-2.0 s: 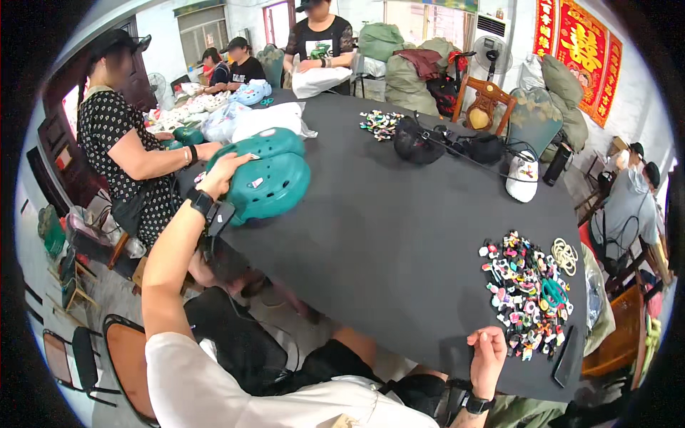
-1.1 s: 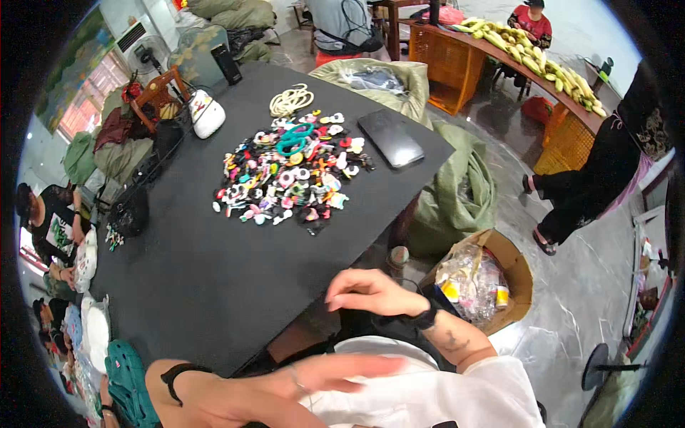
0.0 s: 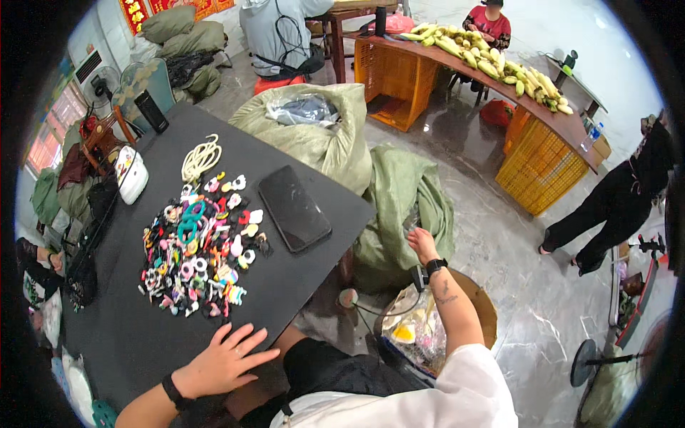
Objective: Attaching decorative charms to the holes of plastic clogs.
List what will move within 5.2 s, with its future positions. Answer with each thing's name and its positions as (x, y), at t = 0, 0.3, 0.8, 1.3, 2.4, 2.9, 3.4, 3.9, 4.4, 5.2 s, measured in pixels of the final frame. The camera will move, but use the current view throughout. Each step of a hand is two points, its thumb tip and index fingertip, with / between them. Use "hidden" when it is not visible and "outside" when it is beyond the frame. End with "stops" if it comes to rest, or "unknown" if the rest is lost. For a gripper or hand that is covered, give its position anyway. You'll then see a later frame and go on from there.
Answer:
white clog with blue and yellow charms: hidden hidden hidden hidden (436, 212) outside (64, 278) (110, 353) (138, 317) (140, 320)
white clog with cherry charm: hidden hidden hidden hidden (429, 239) hidden (72, 356) (147, 385) (170, 364) (168, 366)
clear plastic bag: hidden hidden (400, 204) (404, 203) (446, 212) (482, 305) (47, 297) (152, 390) (166, 366) (195, 347)
left hand: (256, 381)/(276, 357) (256, 381)/(278, 362) (253, 374)/(277, 361) (253, 380)/(274, 367) (262, 380)/(283, 355) (160, 408)/(155, 380) (74, 346)/(79, 336) (77, 362)/(78, 352) (112, 337)/(121, 342) (121, 350)/(124, 339)
right hand: (415, 226)/(413, 227) (417, 217)/(413, 223) (368, 219)/(362, 216) (400, 209)/(419, 201) (494, 124)/(500, 143) unknown

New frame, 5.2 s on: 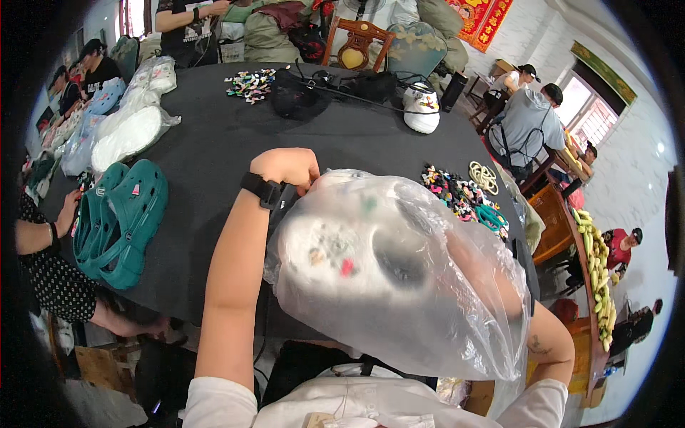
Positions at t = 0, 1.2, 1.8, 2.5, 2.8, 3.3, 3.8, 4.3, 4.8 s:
white clog with blue and yellow charms: (375, 205) (483, 240) (523, 210) (349, 271) (339, 272) (328, 271) (328, 270) (332, 271) (337, 272)
white clog with cherry charm: (355, 260) (463, 304) (525, 295) (431, 265) (420, 267) stops
clear plastic bag: (396, 273) (349, 230) (339, 214) (396, 180) stops
small green charm: hidden hidden hidden hidden hidden hidden hidden (471, 250) (506, 262)
left hand: (303, 190)/(315, 188) (246, 146)/(248, 144) (253, 139)/(249, 140) (402, 245)/(381, 229) (372, 275)/(353, 253) (366, 277)/(340, 247) (369, 281)/(347, 250) (374, 280)/(348, 251) (376, 279)/(352, 252)
right hand: (459, 297)/(450, 278) (515, 292)/(515, 276) (584, 249)/(583, 227) (460, 271)/(461, 240) (429, 326)/(444, 283) (450, 294)/(454, 272) (490, 268)/(489, 261) (469, 259)/(472, 248) (510, 261)/(503, 256)

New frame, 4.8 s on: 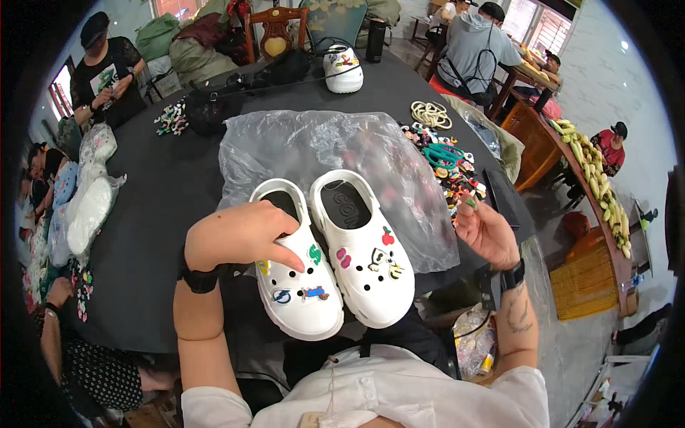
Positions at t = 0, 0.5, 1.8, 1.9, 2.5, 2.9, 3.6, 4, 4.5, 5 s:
white clog with blue and yellow charms: (295, 265) (294, 269) (295, 273) (296, 273) (294, 279) (296, 281) (292, 274) stops
small green charm: (470, 202) (444, 232) (400, 296) (379, 298) (311, 284) (312, 286) (306, 283) stops
left hand: (303, 270)/(279, 247) (304, 269)/(280, 244) (310, 264)/(302, 270) (313, 264)/(306, 269) (318, 254)/(310, 267) (298, 289)/(302, 270) (296, 289)/(296, 264) (292, 289)/(300, 273) (293, 286)/(303, 270) (297, 287)/(309, 271)
right hand: (475, 199)/(464, 196) (461, 238)/(432, 228) (410, 293)/(398, 284) (389, 296)/(374, 288) (319, 281)/(320, 274) (313, 277)/(317, 270) (318, 331)/(314, 280) (312, 332)/(311, 281) (317, 331)/(315, 281) (320, 328)/(309, 286)

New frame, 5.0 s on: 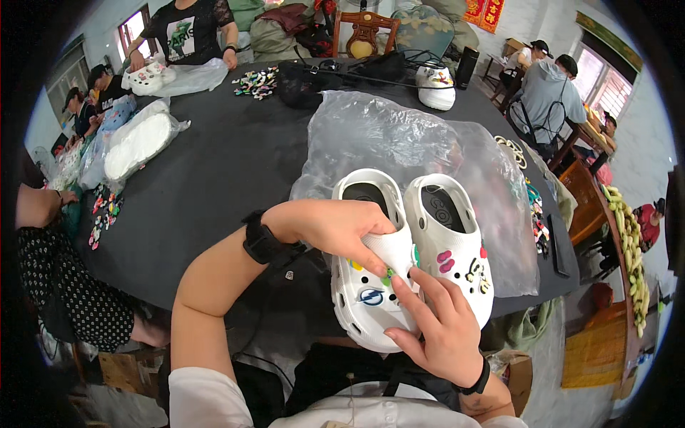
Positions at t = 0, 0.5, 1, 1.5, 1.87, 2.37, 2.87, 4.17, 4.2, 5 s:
white clog with blue and yellow charms: (375, 265) (374, 263) (372, 268) (369, 271) (369, 269) (371, 268) (374, 270) (399, 288) stops
white clog with cherry charm: (451, 248) (451, 248) (451, 248) (451, 248) (451, 248) (451, 248) (451, 248) (460, 265) (457, 265) (447, 261)
left hand: (381, 279)/(392, 266) (380, 279)/(390, 265) (385, 276)/(394, 261) (396, 268)/(398, 264) (380, 285)/(392, 265) (374, 289)/(388, 264) (381, 290)/(393, 269) (457, 224)/(456, 213) (456, 219)/(453, 209) (437, 240)/(430, 230)
right hand: (389, 331)/(398, 281) (402, 323)/(404, 277) (396, 284)/(411, 279) (403, 276)/(408, 285) (402, 280)/(418, 262) (398, 279)/(411, 228) (425, 280)/(421, 226) (473, 291)/(484, 258) (469, 291)/(482, 258) (455, 290)/(465, 268)

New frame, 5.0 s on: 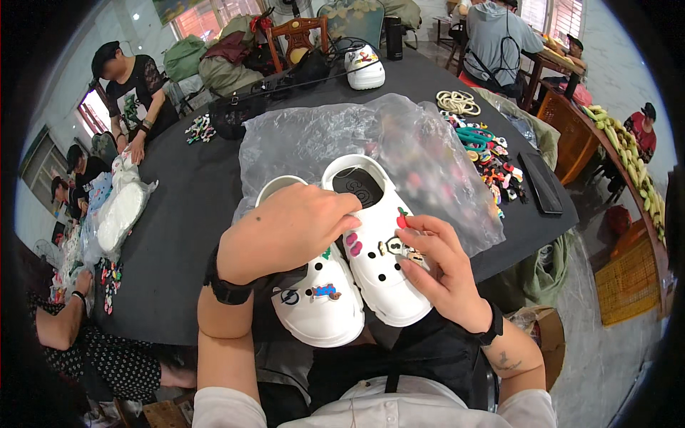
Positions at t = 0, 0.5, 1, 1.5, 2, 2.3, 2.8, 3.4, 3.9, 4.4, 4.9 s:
white clog with cherry charm: (380, 242) (380, 242) (384, 243) (386, 240) (387, 242) (388, 242) (386, 242) (387, 242) (389, 233) (393, 228) (392, 226)
left hand: (352, 225)/(347, 217) (351, 226)/(346, 218) (356, 252)/(405, 221) (358, 263)/(403, 245) (366, 259)/(385, 240) (368, 262)/(379, 249) (372, 263)/(384, 248) (364, 260)/(380, 251) (359, 259)/(379, 243) (353, 263)/(371, 242) (357, 270)/(389, 250)
right hand: (402, 269)/(403, 244) (404, 271)/(406, 245) (410, 276)/(417, 229) (424, 273)/(411, 238) (423, 273)/(415, 240) (418, 270)/(419, 241) (409, 271)/(426, 251) (425, 267)/(420, 252) (457, 276)/(456, 254) (510, 217)/(511, 206) (498, 204)/(496, 200)

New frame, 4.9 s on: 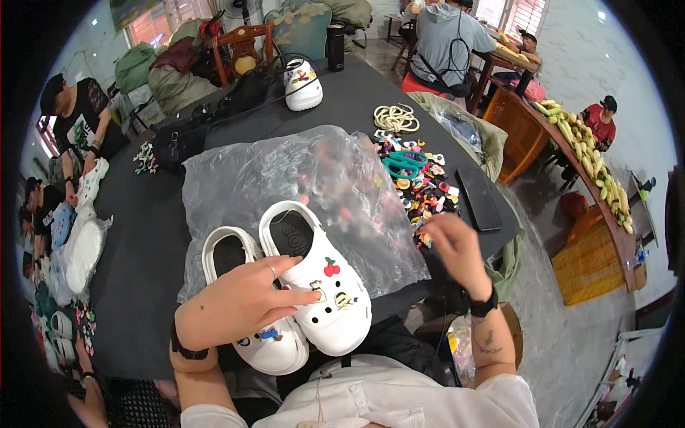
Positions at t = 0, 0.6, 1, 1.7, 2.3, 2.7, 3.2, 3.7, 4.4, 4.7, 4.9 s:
white clog with cherry charm: (318, 279) (313, 279) (313, 278) (313, 279) (313, 278) (316, 278) (316, 278) (312, 280) (300, 285) stops
clear plastic bag: (305, 193) (305, 193) (305, 193) (283, 196) (298, 194) stops
pink and white ring charm: hidden (444, 204) (449, 205) (464, 205) stops
small teal charm: hidden hidden hidden hidden hidden hidden (432, 240) (398, 308) (372, 303) (331, 325) (330, 318)
left hand: (294, 315)/(319, 297) (295, 315)/(316, 295) (293, 315)/(321, 297) (296, 316)/(317, 293) (293, 319)/(320, 297) (295, 318)/(319, 295) (293, 319)/(319, 296) (268, 302)/(291, 253) (290, 299)/(311, 255) (285, 296)/(294, 256) (287, 296)/(291, 262)
right hand: (429, 232)/(428, 227) (446, 206)/(454, 200) (454, 204)/(453, 209) (405, 281)/(400, 272) (425, 252)/(427, 241) (418, 248)/(426, 232) (437, 248)/(441, 245) (407, 314)/(405, 313) (378, 303)/(378, 287) (339, 324)/(333, 314) (336, 322)/(333, 310)

